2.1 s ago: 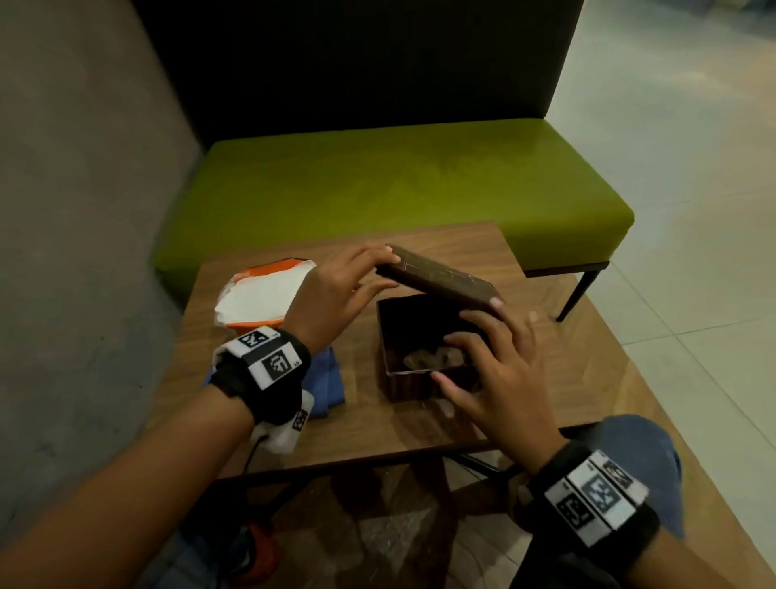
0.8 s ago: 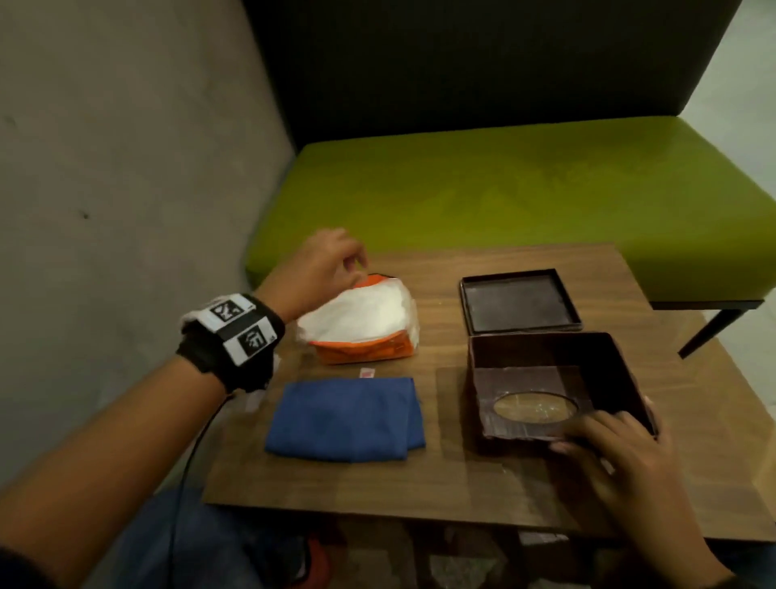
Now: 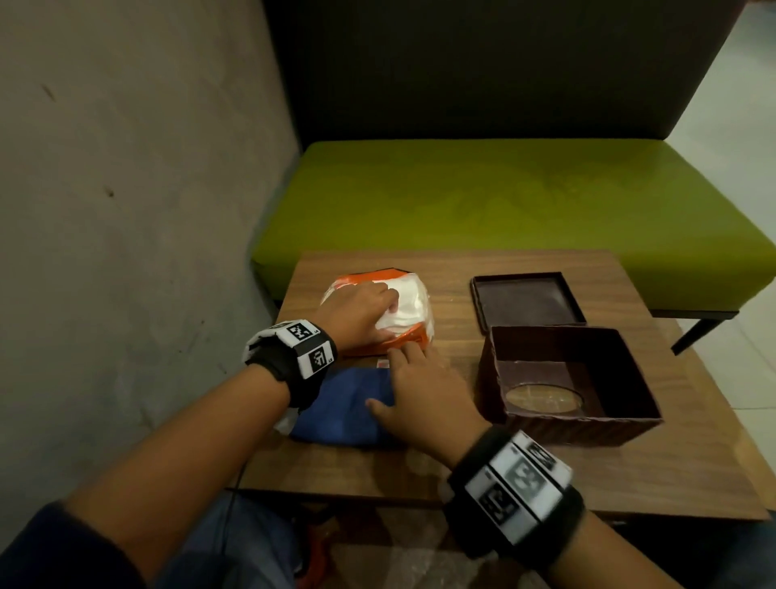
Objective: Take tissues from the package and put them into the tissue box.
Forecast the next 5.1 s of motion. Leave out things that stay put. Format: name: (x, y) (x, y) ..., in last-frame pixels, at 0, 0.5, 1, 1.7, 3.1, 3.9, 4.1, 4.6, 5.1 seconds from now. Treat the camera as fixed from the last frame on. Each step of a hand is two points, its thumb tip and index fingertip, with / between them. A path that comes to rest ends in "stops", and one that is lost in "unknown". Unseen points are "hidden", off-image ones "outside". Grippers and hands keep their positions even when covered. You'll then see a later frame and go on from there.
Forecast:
stack of white tissues: (390, 304) (393, 305) (395, 300) (390, 281) (444, 424) (458, 403) (472, 420) (560, 359) (570, 378)
left hand: (395, 331)/(394, 307) (393, 325)/(393, 303) (385, 309)/(388, 297) (381, 288)/(384, 263) (448, 382)/(428, 344) (425, 378)/(416, 344) (439, 373)/(432, 341) (500, 333)/(488, 302) (526, 355)/(535, 326)
right hand: (366, 396)/(385, 352) (370, 382)/(386, 338) (372, 383)/(390, 327) (369, 377)/(385, 340) (453, 366)/(435, 356) (510, 354)/(487, 334) (508, 345)/(489, 337) (597, 345)/(596, 312) (595, 372)/(588, 318)

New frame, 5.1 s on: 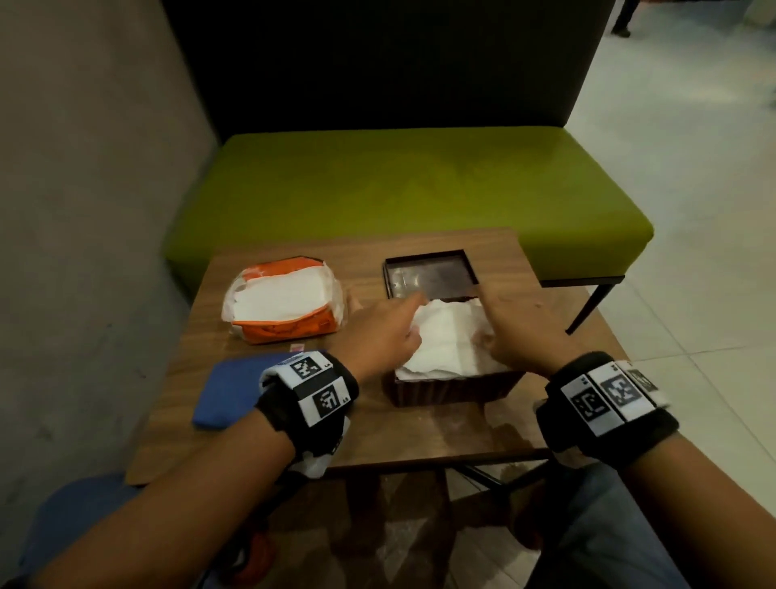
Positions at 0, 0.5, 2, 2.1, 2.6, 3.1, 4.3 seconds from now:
stack of white tissues: (449, 339) (446, 347) (437, 353) (438, 357) (467, 345) stops
stack of white tissues: (283, 295) (283, 295) (283, 295) (283, 295) (283, 295) (302, 291) (279, 341)
left hand: (415, 323)/(424, 297) (421, 339)/(428, 311) (414, 355)/(418, 350) (418, 357)/(421, 351) (288, 292)/(293, 283) (292, 314)/(295, 294) (245, 298)/(286, 298)
right hand: (476, 332)/(470, 286) (473, 332)/(465, 303) (439, 360)/(427, 339) (435, 355)/(426, 330) (361, 396)/(361, 359) (270, 360)/(285, 320) (307, 318)/(300, 311)

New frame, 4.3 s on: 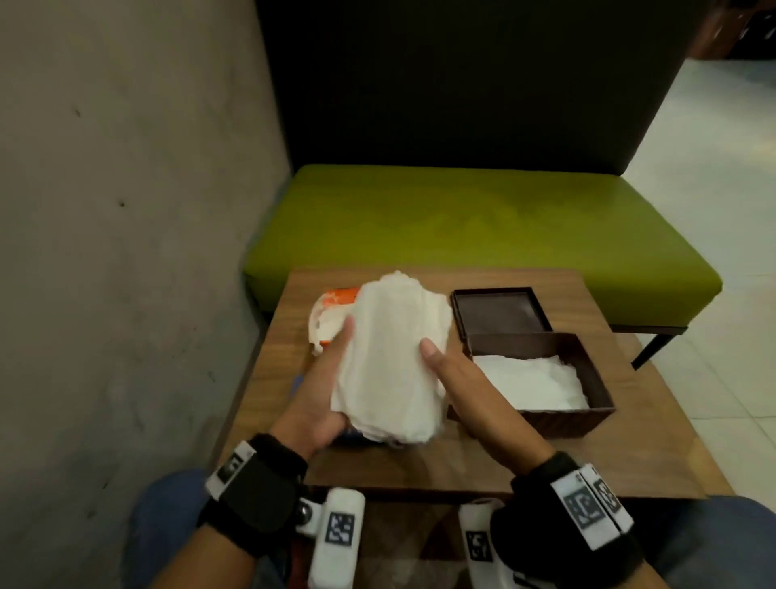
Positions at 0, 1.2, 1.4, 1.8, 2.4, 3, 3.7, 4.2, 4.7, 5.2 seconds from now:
stack of white tissues: (392, 358) (485, 411) (491, 407) (489, 402) (464, 427) (536, 356) (531, 378) (530, 381) (522, 381) (535, 384)
left hand: (358, 316)/(386, 319) (448, 362)/(442, 349) (466, 351)/(451, 335) (467, 367)/(461, 333) (477, 410)/(481, 349) (492, 346)/(489, 328) (520, 385)/(506, 363) (505, 387)/(500, 390) (373, 335)/(372, 312) (372, 342)/(373, 324)
right hand: (421, 340)/(404, 332) (494, 392)/(469, 380) (490, 366)/(467, 361) (486, 361)/(465, 354) (483, 400)/(477, 376) (571, 350)/(562, 341) (547, 382)/(547, 364) (505, 395)/(507, 388) (488, 384)/(491, 375) (365, 364)/(372, 338)

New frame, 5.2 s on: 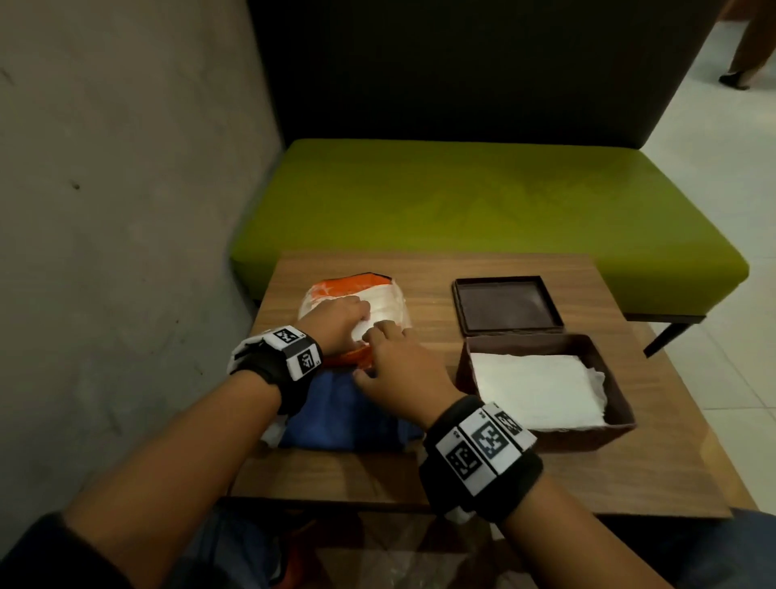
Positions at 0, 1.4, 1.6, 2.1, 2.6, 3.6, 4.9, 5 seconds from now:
stack of white tissues: (373, 310) (355, 279) (324, 253) (388, 338) (419, 365) (458, 367) (530, 389) (530, 388)
left hand: (366, 339)/(368, 318) (346, 276)/(345, 266) (304, 255)/(316, 251) (384, 318)/(387, 301) (425, 346)/(417, 319) (432, 352)/(433, 327) (493, 364)/(484, 361) (493, 369)/(481, 362)
right hand: (355, 368)/(364, 337) (377, 344)/(389, 334) (374, 348)/(390, 332) (426, 278)/(382, 292) (425, 304)/(411, 299) (485, 345)/(479, 320) (559, 392)/(544, 369) (554, 385)/(541, 370)

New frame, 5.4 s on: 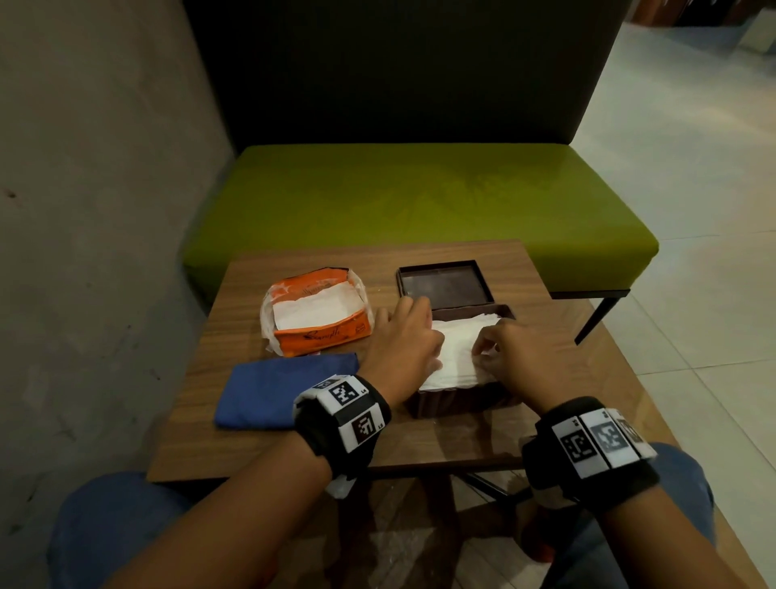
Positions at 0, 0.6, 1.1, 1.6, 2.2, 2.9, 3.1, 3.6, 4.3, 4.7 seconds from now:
stack of white tissues: (316, 308) (316, 308) (332, 309) (336, 301) (335, 270) (473, 340) (467, 340) stops
left hand: (447, 357)/(439, 346) (440, 342)/(434, 337) (321, 334)/(318, 312) (331, 312)/(331, 295) (332, 254)/(322, 260) (439, 314)/(431, 324) (434, 324)/(420, 328) (442, 346)/(435, 338) (455, 353)/(458, 337) (400, 272)/(413, 271)
right hand: (477, 354)/(473, 355) (457, 352)/(448, 342) (420, 366)/(417, 336) (421, 364)/(416, 333) (418, 325)/(439, 283) (497, 328)/(512, 296) (493, 338)/(513, 286) (485, 356)/(473, 348) (454, 353)/(450, 334) (436, 343)/(436, 318)

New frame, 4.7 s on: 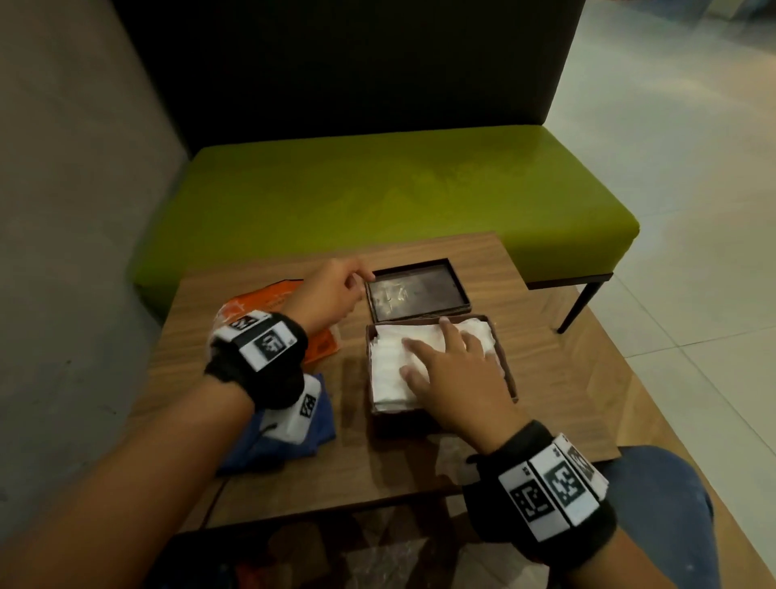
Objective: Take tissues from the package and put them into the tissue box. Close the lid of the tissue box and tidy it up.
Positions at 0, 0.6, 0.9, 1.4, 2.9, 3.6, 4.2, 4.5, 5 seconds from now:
dark brown tissue box lid: (417, 290) (412, 287) (383, 237) (426, 336) (417, 361) hidden hidden hidden hidden
brown woven tissue box: (439, 373) (439, 373) (439, 373) (439, 373) (422, 412) (425, 359) (422, 389) (423, 380) (423, 389)
left hand: (360, 283)/(375, 280) (368, 314)/(374, 309) (359, 223)/(353, 205) (361, 290)/(366, 307) (369, 324)/(355, 307) (376, 367)/(352, 338) (402, 340)/(400, 335) (422, 350)/(430, 337) (421, 352)/(419, 349)
right hand: (403, 362)/(403, 332) (409, 393)/(395, 362) (440, 327)/(463, 280) (489, 309)/(485, 342) (441, 325)/(487, 297) (460, 356)/(494, 311) (390, 379)/(449, 293) (387, 378)/(441, 291) (393, 389)/(458, 283)

